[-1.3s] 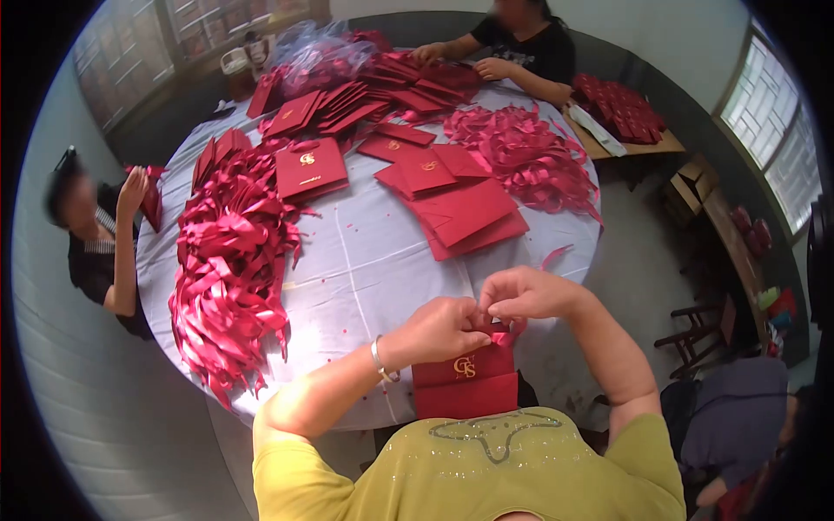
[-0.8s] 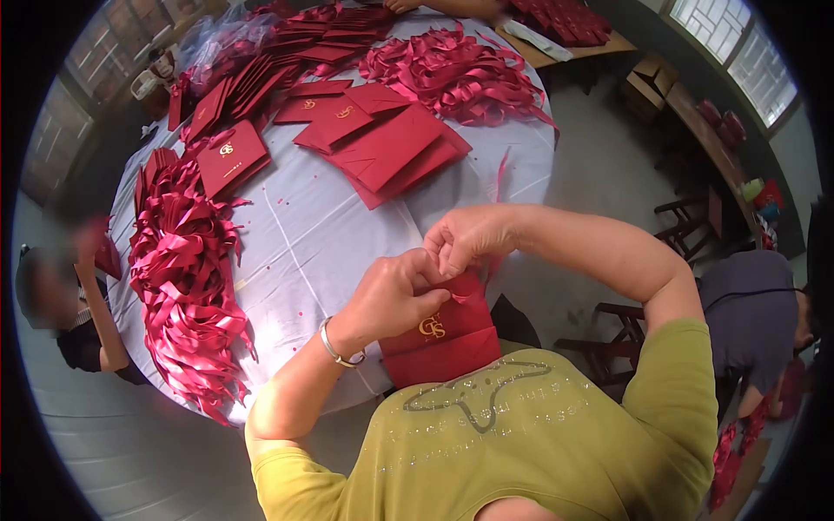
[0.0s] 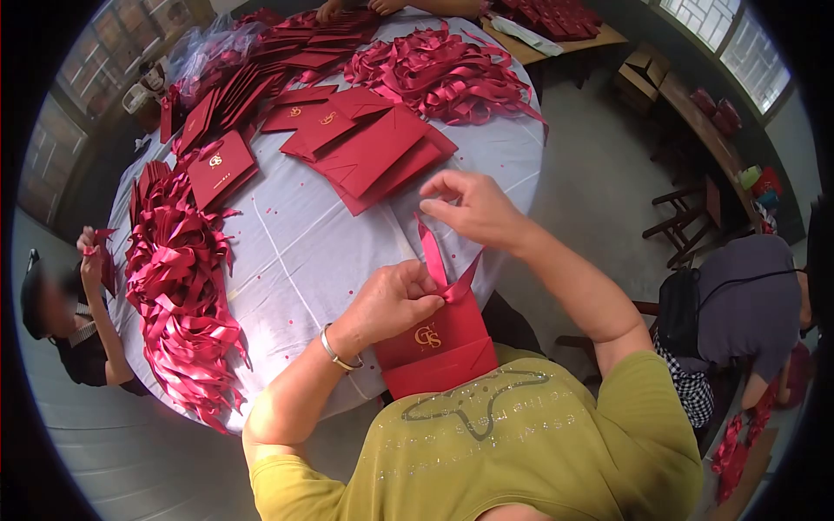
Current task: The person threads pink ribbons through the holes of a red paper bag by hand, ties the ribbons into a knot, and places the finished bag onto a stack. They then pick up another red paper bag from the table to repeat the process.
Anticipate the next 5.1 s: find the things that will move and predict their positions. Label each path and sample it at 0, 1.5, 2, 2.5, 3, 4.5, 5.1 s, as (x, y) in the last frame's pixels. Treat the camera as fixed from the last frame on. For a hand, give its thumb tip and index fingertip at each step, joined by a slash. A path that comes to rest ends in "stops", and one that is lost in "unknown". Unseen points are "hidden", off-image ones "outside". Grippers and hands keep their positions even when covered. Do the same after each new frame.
red paper bag with gold logo: (434, 343) (438, 333) (443, 329) (451, 324) (441, 329) (473, 324) (477, 327)
pink satin ribbon: (453, 289) (463, 270) (427, 257) (432, 256) (424, 254) (485, 315) (486, 318)
left hand: (440, 300)/(427, 294) (433, 289)/(434, 281) (413, 292)/(421, 275) (408, 304)/(419, 301) (408, 298)/(417, 300) (438, 317)/(431, 301) (438, 310)/(439, 299)
right hand: (428, 213)/(429, 204) (513, 242)/(501, 241) (444, 272)/(446, 265) (455, 264)/(456, 255) (433, 299)/(434, 292) (436, 298)/(419, 289) (432, 281)/(423, 263)

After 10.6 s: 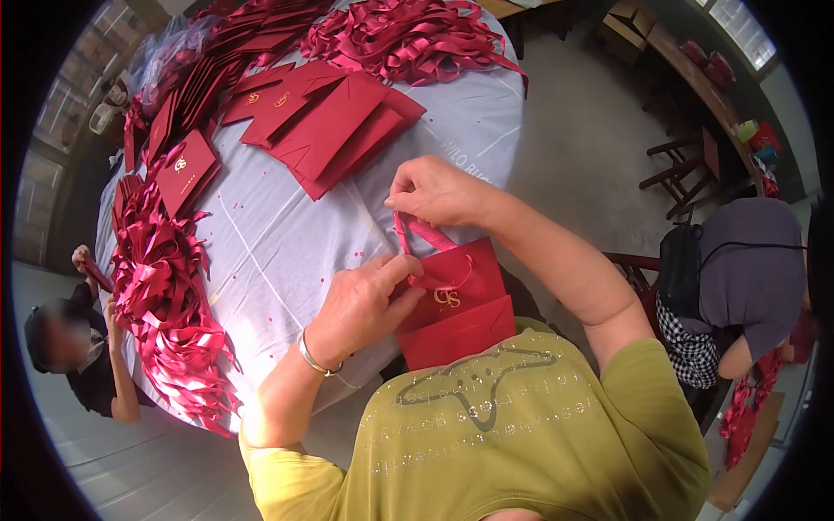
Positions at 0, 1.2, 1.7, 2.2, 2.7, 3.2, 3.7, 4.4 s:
red paper bag with gold logo: (451, 305) (450, 309) (452, 311) (452, 316) (444, 323) stops
pink satin ribbon: (440, 283) (438, 236) (437, 245) (431, 238) (409, 241) (415, 236) (421, 244) (429, 242)
left hand: (419, 295)/(417, 275) (410, 285)/(405, 268) (414, 287)/(404, 268) (414, 287)/(401, 271) (414, 288)/(405, 270) (409, 285)/(399, 268) (411, 293)/(401, 277) (414, 283)/(405, 278)
right hand: (391, 205)/(402, 204) (404, 166)/(412, 153) (389, 174)/(394, 163) (399, 64)/(399, 64) (414, 97)/(406, 97) (482, 195)/(488, 199) (474, 199)/(485, 199) (475, 200)/(486, 197)

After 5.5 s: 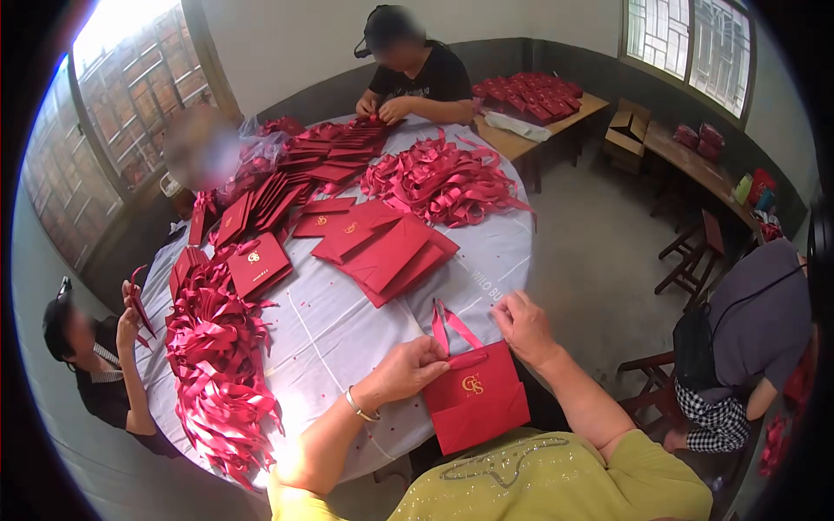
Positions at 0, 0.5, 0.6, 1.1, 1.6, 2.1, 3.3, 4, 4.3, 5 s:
pink satin ribbon: (461, 330) (458, 332) (452, 334) (443, 339) (452, 334) (461, 335) stops
right hand: (495, 312)/(504, 309) (496, 314)/(504, 312) (495, 313)/(503, 313) (493, 315)/(500, 315) (495, 314)/(502, 312) (491, 304)/(494, 307) (430, 302)/(441, 300) stops

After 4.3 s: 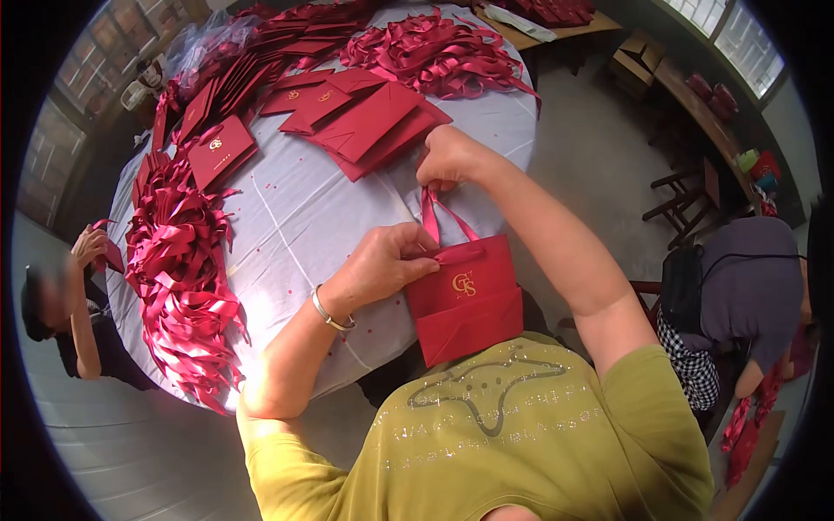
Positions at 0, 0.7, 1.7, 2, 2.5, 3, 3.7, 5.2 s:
red paper bag with gold logo: (465, 298) (465, 299) (473, 303) (473, 303) (476, 304) (469, 211) (333, 273) (347, 277)
pink satin ribbon: (460, 225) (458, 221) (463, 226) (463, 224) (470, 226) (421, 173) (289, 214) (299, 209)
left hand: (434, 264)/(432, 255) (435, 267)/(430, 255) (445, 275)/(439, 262) (444, 276)/(439, 264) (442, 264)/(440, 258) (382, 198)/(384, 191) (280, 243)/(278, 240) (322, 244)/(312, 234)
right hand: (423, 182)/(428, 180) (417, 182)/(424, 177) (424, 184)/(429, 188) (420, 182)/(428, 185) (447, 164)/(448, 164) (516, 219)/(503, 202) (357, 319)/(330, 286) (410, 75)/(418, 73)

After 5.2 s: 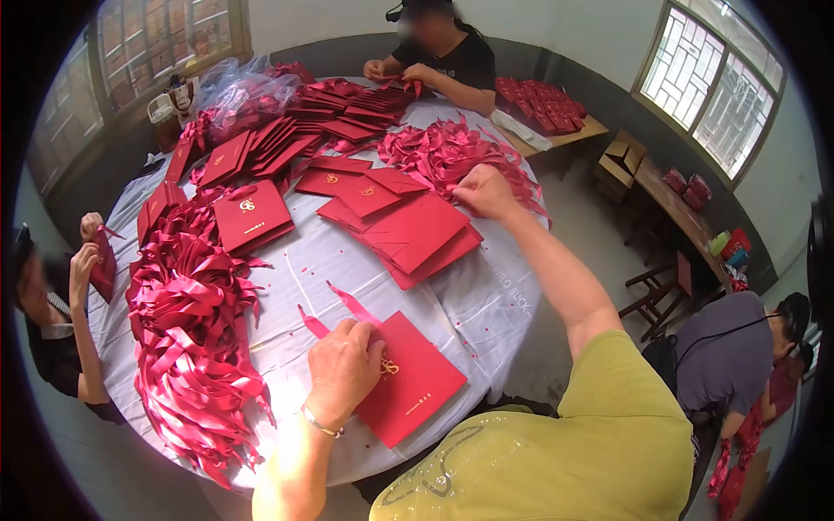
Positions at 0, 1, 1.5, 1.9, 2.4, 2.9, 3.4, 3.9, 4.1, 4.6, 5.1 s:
red paper bag with gold logo: (399, 378) (395, 384) (391, 382) (396, 376) (401, 379) (400, 376) (402, 380) (408, 386) (409, 386) (402, 390) (403, 397)
pink satin ribbon: (357, 307) (344, 308) (343, 304) (362, 307) (363, 310) (360, 305) (363, 310) (358, 304) (322, 342) (317, 349) (316, 353)
pink satin ribbon: (455, 190) (433, 335) (448, 330) (465, 305) (432, 322) (459, 293) (415, 325) (450, 320) (448, 307) (425, 329) (417, 337)
left hand: (379, 345)/(370, 334) (362, 318)/(375, 322) (384, 344)/(374, 321) (379, 349)/(373, 327) (375, 348)/(378, 340) (376, 347)/(380, 337) (381, 352)/(381, 341) (403, 350)/(386, 346) (403, 356)/(388, 350) (396, 353)/(383, 343) (395, 355)/(382, 346)
right hand: (456, 192)/(462, 190) (463, 339)/(456, 327) (423, 291)/(415, 278) (421, 381)/(420, 372) (416, 336)/(414, 328) (403, 335)/(401, 330) (396, 333)/(405, 322) (396, 335)/(390, 336) (395, 345)/(388, 344) (347, 288)/(341, 282) (340, 289)/(340, 280)

